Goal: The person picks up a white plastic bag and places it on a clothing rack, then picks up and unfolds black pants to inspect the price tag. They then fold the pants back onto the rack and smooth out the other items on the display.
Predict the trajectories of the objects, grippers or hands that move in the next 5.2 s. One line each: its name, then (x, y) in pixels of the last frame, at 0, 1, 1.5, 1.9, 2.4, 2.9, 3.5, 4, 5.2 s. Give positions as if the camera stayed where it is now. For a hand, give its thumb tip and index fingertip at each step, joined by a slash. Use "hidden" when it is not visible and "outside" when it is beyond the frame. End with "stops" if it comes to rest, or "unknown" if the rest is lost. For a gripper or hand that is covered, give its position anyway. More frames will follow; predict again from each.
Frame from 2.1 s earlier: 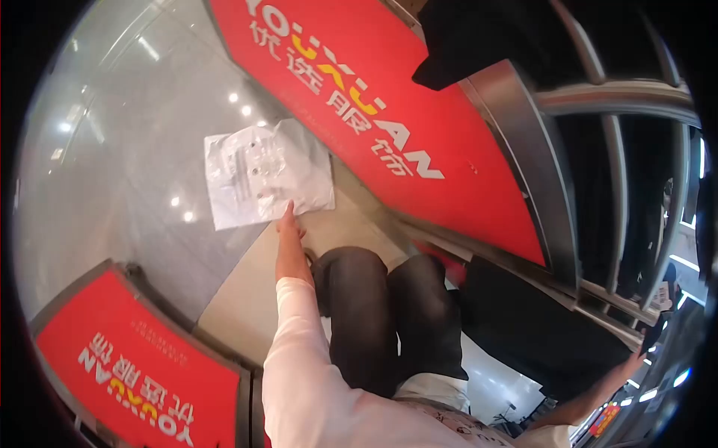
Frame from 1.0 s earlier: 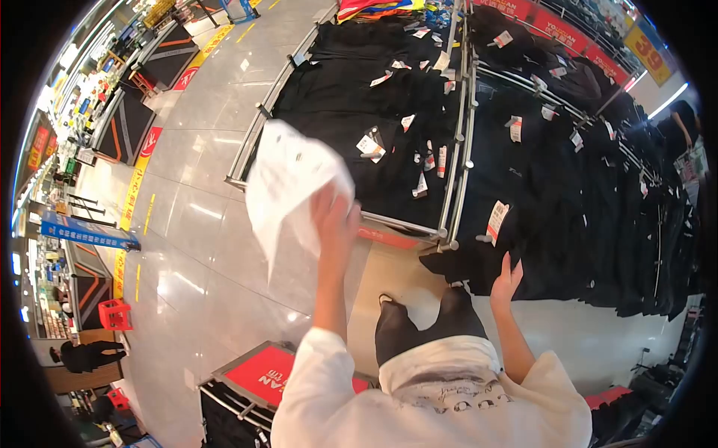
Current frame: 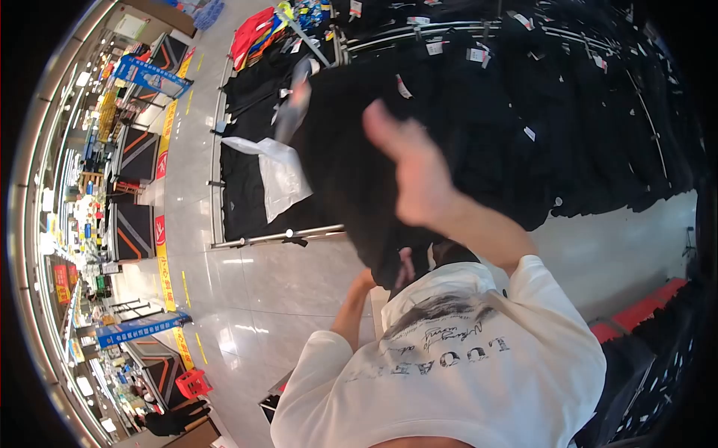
black pants with white and red tag: (353, 157) (403, 176) (406, 177) (414, 138) (415, 146) stops
black pants with blue and white tag: (510, 151) (510, 151) (510, 151) (510, 151) (510, 151) (510, 151) (510, 151) (510, 151) (518, 164)
left hand: (406, 258)/(411, 274) (364, 196)/(367, 185) (357, 178)/(343, 162) (367, 63)/(353, 58) (392, 179)/(394, 188) (405, 264)/(404, 264) (435, 259)/(433, 253) (530, 241)/(529, 239) (502, 191)/(498, 194)
right hand: (374, 112)/(350, 135) (405, 134)/(399, 134) (440, 139)/(449, 150) (416, 54)/(426, 47) (487, 138)/(490, 132) (485, 231)/(489, 233) (546, 242)/(551, 242) (552, 198)/(557, 201) (566, 135)/(570, 131)

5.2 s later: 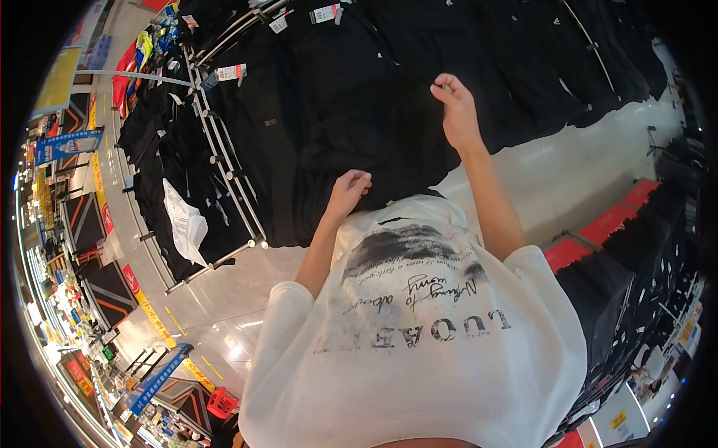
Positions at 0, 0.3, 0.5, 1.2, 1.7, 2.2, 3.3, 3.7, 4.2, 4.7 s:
black pants with blue and white tag: (393, 129) (410, 123) (393, 117) (370, 180) (374, 187) (393, 150) (362, 281) (433, 241) (497, 193) (480, 277)
left hand: (369, 176)/(369, 177) (410, 153)/(401, 137) (408, 143)/(407, 131) (361, 173)/(371, 160) (357, 179)/(370, 170) (339, 153)/(357, 150) (236, 305)/(256, 324) (307, 222)/(383, 204) (480, 217)/(485, 191) (486, 284)/(491, 263)
right hand: (433, 89)/(437, 82) (446, 78)/(452, 67) (346, 187)/(348, 180) (425, 185)/(434, 147) (458, 232)/(435, 197) (506, 130)/(483, 114) (499, 322)/(499, 303) (565, 308)/(571, 274) (591, 278)/(588, 251) (510, 383)/(525, 358)

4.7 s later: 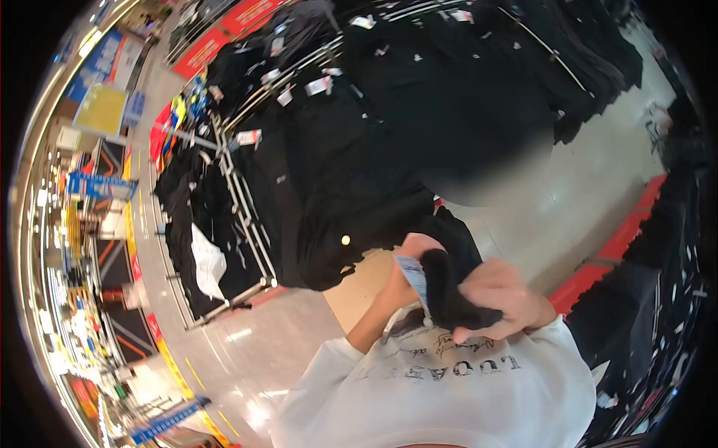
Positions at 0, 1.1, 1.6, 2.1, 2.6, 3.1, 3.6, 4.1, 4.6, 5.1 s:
black pants with blue and white tag: (447, 274) (540, 254) (553, 193) (513, 146) (491, 152) (489, 149) (497, 145) (542, 157) (539, 155) (495, 151)
black pants with white logo and black tag: (342, 162) (342, 162) (342, 162) (350, 150) (346, 160) (354, 161) (351, 173) (328, 165) (253, 189) (408, 114)
left hand: (443, 271)/(443, 249) (547, 241)/(552, 240) (409, 157)/(408, 161) (364, 113)/(355, 117) (346, 115)/(348, 115) (350, 116)/(350, 119) (365, 171)/(341, 156) (306, 149)/(287, 147) (244, 146)/(223, 134) (409, 68)/(401, 55)
right hand: (453, 342)/(466, 311) (547, 265)/(535, 242) (568, 230)/(552, 197) (528, 165)/(518, 146) (506, 158)/(506, 154) (501, 158)/(499, 150) (509, 155)/(503, 147) (551, 166)/(538, 152) (543, 161)/(532, 149) (483, 118)/(476, 116)

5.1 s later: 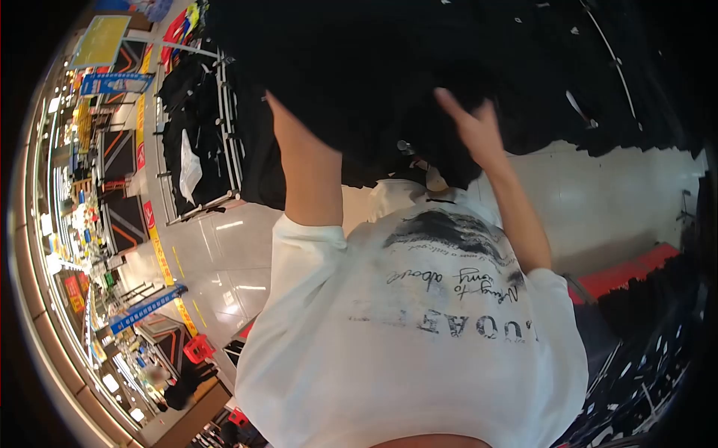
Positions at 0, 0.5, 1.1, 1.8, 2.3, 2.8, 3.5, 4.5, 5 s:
black pants with blue and white tag: (449, 140) (436, 175) (443, 152) (503, 186) hidden hidden (525, 161) (509, 84) (495, 44)
black pants with white logo and black tag: (342, 73) (402, 91) (434, 84) (471, 155) (475, 218) (469, 208) (350, 130) (461, 172) (364, 182)
left hand: (280, 40)/(298, 14) outside outside (465, 124)/(473, 118) (498, 188)/(509, 179) (492, 170)/(501, 154) (327, 155)/(315, 115) (388, 18)/(446, 102) (225, 121)/(299, 141)
right hand: (443, 96)/(443, 89) (434, 145)/(416, 125) (427, 124)/(438, 103) (534, 174)/(492, 143) (539, 275)/(545, 271) (522, 259)/(527, 257) (518, 146)/(520, 138) (474, 163)/(463, 137) outside

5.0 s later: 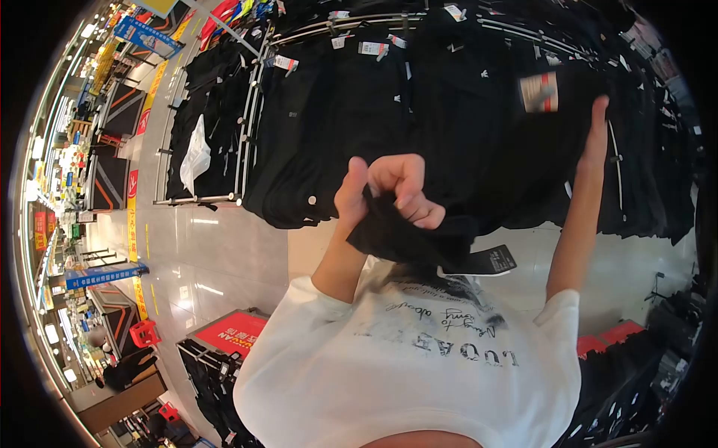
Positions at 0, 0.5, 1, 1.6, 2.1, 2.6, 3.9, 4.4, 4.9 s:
black pants with blue and white tag: (533, 146) (478, 103) stops
black pants with white logo and black tag: (409, 237) (387, 170) (416, 171) (502, 160) (523, 157) (460, 161) (430, 139) (453, 185) (404, 161)
left hand: (338, 152)/(397, 198) (316, 84)/(351, 110) (373, 67)/(403, 100) (397, 195)/(405, 205) (347, 234)/(343, 234) (458, 185)/(454, 145) (364, 115)/(377, 98) (455, 194)/(437, 181) (369, 202)/(362, 195)
right hand: (598, 94)/(563, 85) (463, 120)/(443, 109) (441, 221)/(439, 178) (623, 118)/(601, 87) (598, 123)/(575, 97) (463, 176)/(462, 147) (513, 122)/(502, 117) (467, 164)/(465, 146) (428, 97)/(418, 82)

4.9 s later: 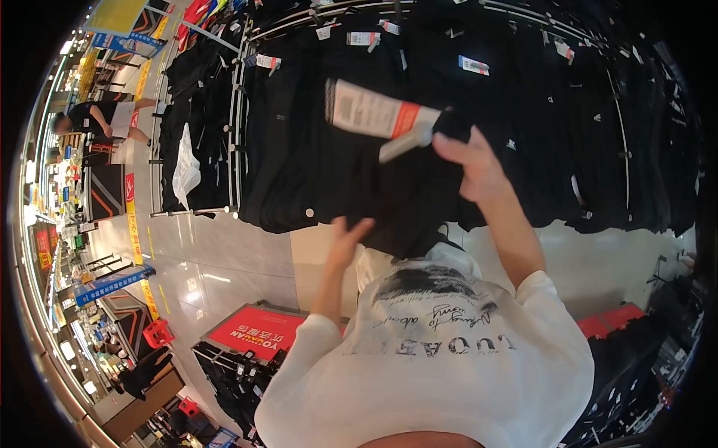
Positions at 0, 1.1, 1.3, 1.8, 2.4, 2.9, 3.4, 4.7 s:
black pants with blue and white tag: (482, 106) (482, 106) (482, 106) (524, 96) (494, 188) (504, 182) (480, 200) (493, 188)
black pants with white logo and black tag: (404, 185) (363, 129) stops
black pants with white striped logo: hidden (462, 48) (462, 48) (462, 48) (462, 48) (472, 102) (500, 177) (494, 152)
left hand: (368, 225)/(360, 214) (351, 161)/(335, 148) (362, 144)/(347, 135) (473, 142)/(469, 143) (447, 156)/(456, 165) (459, 150)/(468, 156) (447, 164)/(452, 167) (464, 181)/(453, 174)
right hand: (432, 140)/(419, 108) (477, 137)/(500, 125) (490, 111)/(514, 101) (505, 78)/(510, 72) (496, 97)/(493, 92) (471, 41)/(476, 40) (489, 188)/(486, 185) (523, 145)/(539, 147)

